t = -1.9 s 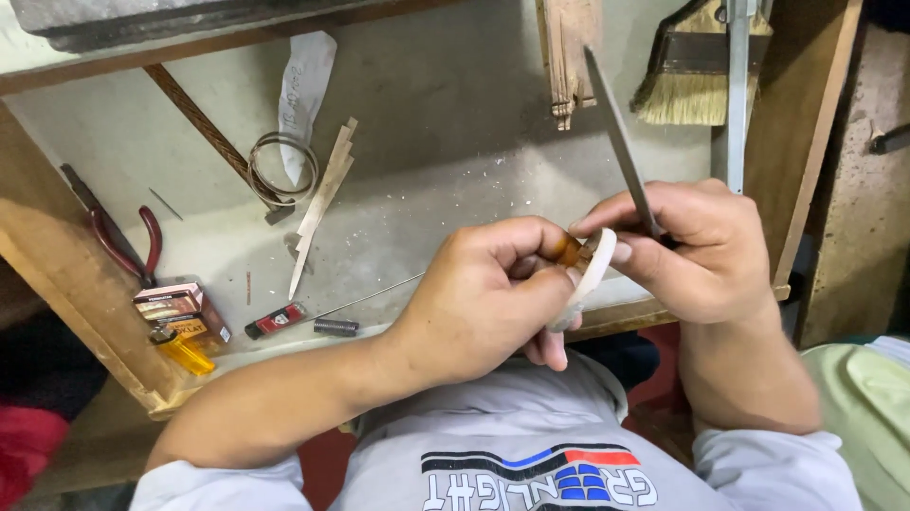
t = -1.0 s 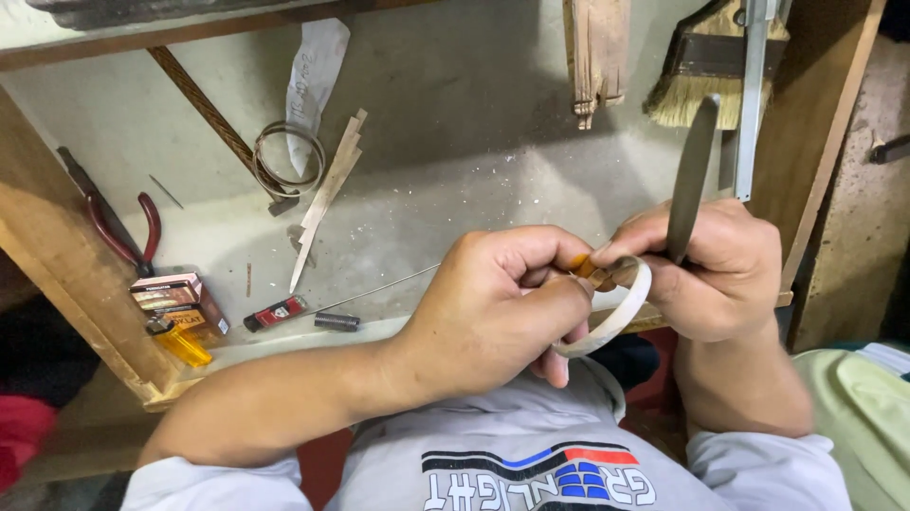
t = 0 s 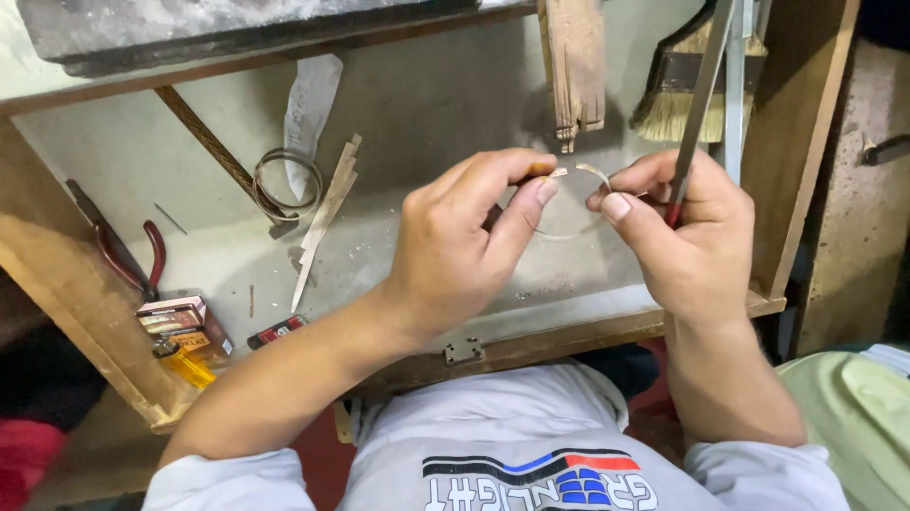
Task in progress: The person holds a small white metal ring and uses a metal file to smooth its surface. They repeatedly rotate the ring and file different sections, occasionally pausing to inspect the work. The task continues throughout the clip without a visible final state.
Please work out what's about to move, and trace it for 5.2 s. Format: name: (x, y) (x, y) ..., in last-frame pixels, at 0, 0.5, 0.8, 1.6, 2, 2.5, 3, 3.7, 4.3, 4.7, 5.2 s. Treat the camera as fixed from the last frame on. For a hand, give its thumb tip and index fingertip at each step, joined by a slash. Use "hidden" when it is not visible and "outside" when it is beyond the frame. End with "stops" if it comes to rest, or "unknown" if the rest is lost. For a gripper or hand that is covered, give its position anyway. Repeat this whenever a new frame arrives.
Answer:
white metal bangle ring: (569, 203) (563, 132) (561, 133) (563, 134) (559, 133) (562, 135) (562, 133) (600, 265) (591, 293) stops
metal hand file: (700, 106) (643, 125) (580, 168) (587, 138) (590, 107) (586, 137) (580, 177) (661, 234) (649, 286) (649, 293) (641, 288)
left hand: (544, 186)/(548, 167) (554, 149)/(545, 139) (553, 149)/(546, 139) (555, 150)/(545, 145) (553, 151)/(546, 141) (554, 153)/(546, 147) (557, 150)/(547, 144) (567, 283)/(575, 268) (575, 318)/(591, 313) (573, 321)/(593, 314) (577, 318)/(595, 306)
right hand: (603, 198)/(616, 187) (620, 221)/(634, 154) (575, 248)/(594, 197) (577, 227)/(599, 172) (580, 217)/(602, 158) (579, 226)/(598, 169) (577, 258)/(594, 205) (626, 281)/(632, 256) (627, 307)/(633, 287) (629, 307)/(637, 289) (635, 295)/(633, 287)

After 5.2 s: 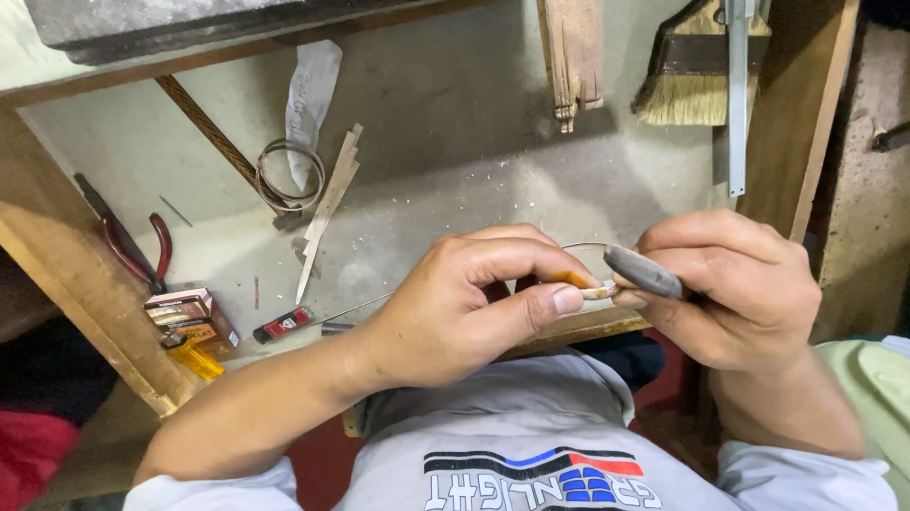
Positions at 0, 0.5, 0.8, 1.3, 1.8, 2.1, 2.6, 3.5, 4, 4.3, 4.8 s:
white metal bangle ring: (587, 273) (595, 281) (591, 270) (572, 259) (591, 287) (595, 298) (596, 311) (586, 283) (557, 256) (571, 267) (565, 267)
metal hand file: (643, 273) (636, 230) (622, 195) (642, 121) (672, 141) (694, 151) (686, 167) (637, 137) (610, 126) (535, 177) (622, 218)
left hand: (577, 300)/(596, 288) (578, 290)/(594, 286) (574, 271)/(591, 271) (559, 245)/(584, 257) (568, 264)/(587, 281) (571, 268)/(596, 284) (564, 282)/(593, 300) (573, 267)/(557, 244) (556, 229)/(551, 217) (566, 264)/(557, 249) (542, 301)/(553, 291)
right hand: (636, 280)/(634, 271) (628, 262)/(622, 257) (633, 252)/(621, 244) (607, 231)/(589, 205) (629, 257)/(601, 232) (622, 261)/(607, 240) (615, 265)/(603, 253) (613, 247)/(588, 243) (593, 228)/(586, 237) (602, 217)/(598, 215) (602, 280)/(592, 249)

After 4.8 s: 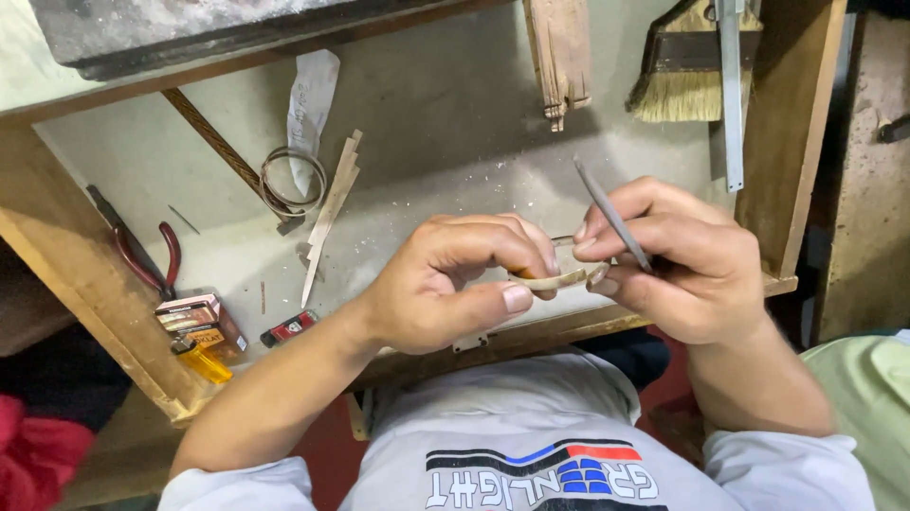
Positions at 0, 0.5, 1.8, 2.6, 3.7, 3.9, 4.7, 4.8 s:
white metal bangle ring: (557, 264) (567, 276) (566, 276) (563, 268) (519, 184) (521, 175) (515, 168) (516, 165)
metal hand file: (613, 214) (618, 256) (592, 286) (594, 256) (625, 137) (621, 143) (584, 155) (577, 113)
left hand: (533, 296)/(545, 287) (535, 292)/(560, 292) (543, 304)/(553, 304) (551, 282)/(558, 267) (543, 155)/(543, 130) (536, 151)/(538, 121) (537, 134)/(519, 132) (542, 130)/(517, 131)
right hand: (595, 276)/(584, 246) (602, 299)/(595, 272) (604, 300)/(600, 288) (602, 279)/(593, 264) (660, 217)/(664, 175) (663, 220)/(661, 185) (667, 217)/(629, 194) (653, 192)/(625, 166)

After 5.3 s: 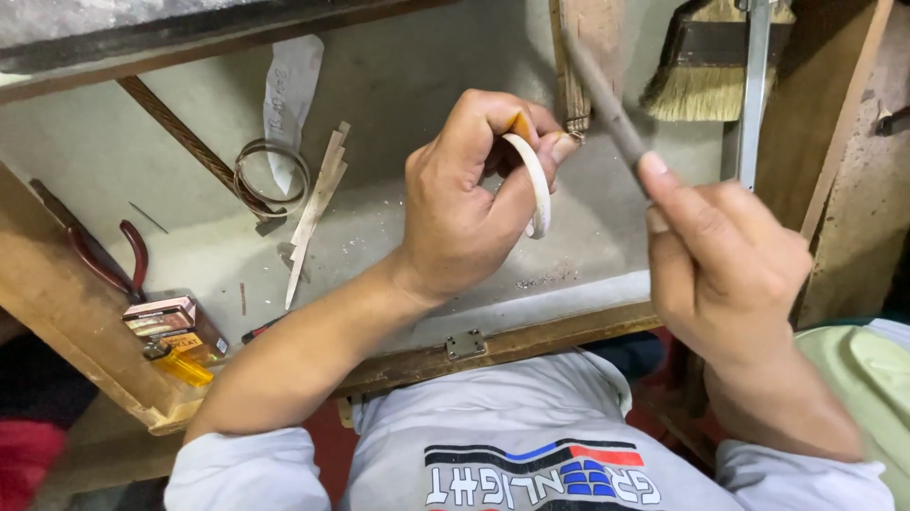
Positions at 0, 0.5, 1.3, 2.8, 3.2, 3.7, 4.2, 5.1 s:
white metal bangle ring: (532, 186) (573, 280) (557, 397) (561, 430) stops
metal hand file: (609, 105) (642, 163) (631, 342) (612, 419) (601, 420) (602, 450) (597, 459) (587, 454)
left hand: (559, 143)/(535, 145) (560, 260)/(584, 233) (532, 423)/(551, 416) (547, 480)/(564, 457) (546, 468)/(555, 448) (553, 476)/(566, 457) (554, 484)/(568, 459) (545, 475)/(563, 450)
right hand: (670, 200)/(652, 170) (593, 284)/(609, 247) (580, 398)/(587, 381) (590, 433)/(593, 421) (594, 424)/(599, 410) (607, 428)/(595, 417) stops

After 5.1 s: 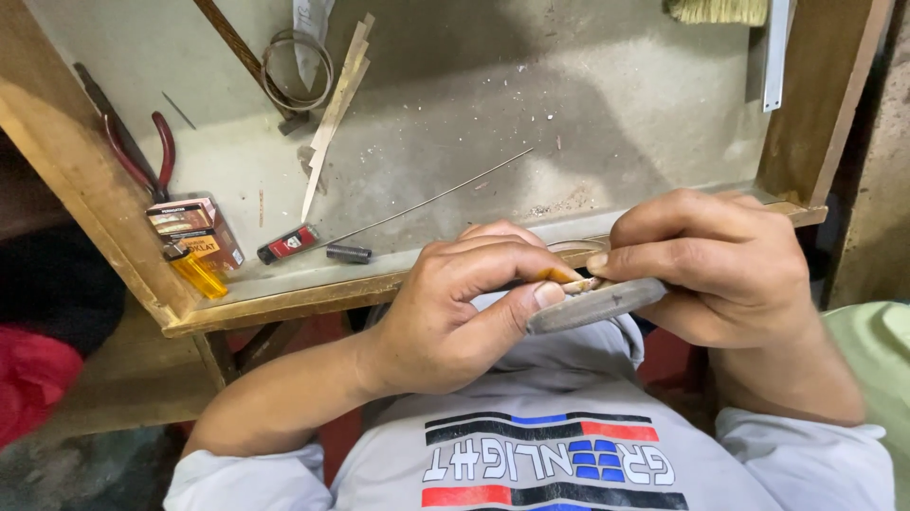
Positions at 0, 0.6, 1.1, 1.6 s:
white metal bangle ring: (577, 264) (578, 273) (583, 262) (571, 239)
metal hand file: (597, 305) (585, 256) (584, 196) (553, 268)
left hand: (552, 291)/(572, 281) (561, 288)/(581, 285) (557, 263)/(577, 272) (564, 281)/(567, 290)
right hand: (622, 272)/(606, 269) (613, 260)/(617, 254) (630, 251)/(610, 250) (615, 253)/(600, 245)

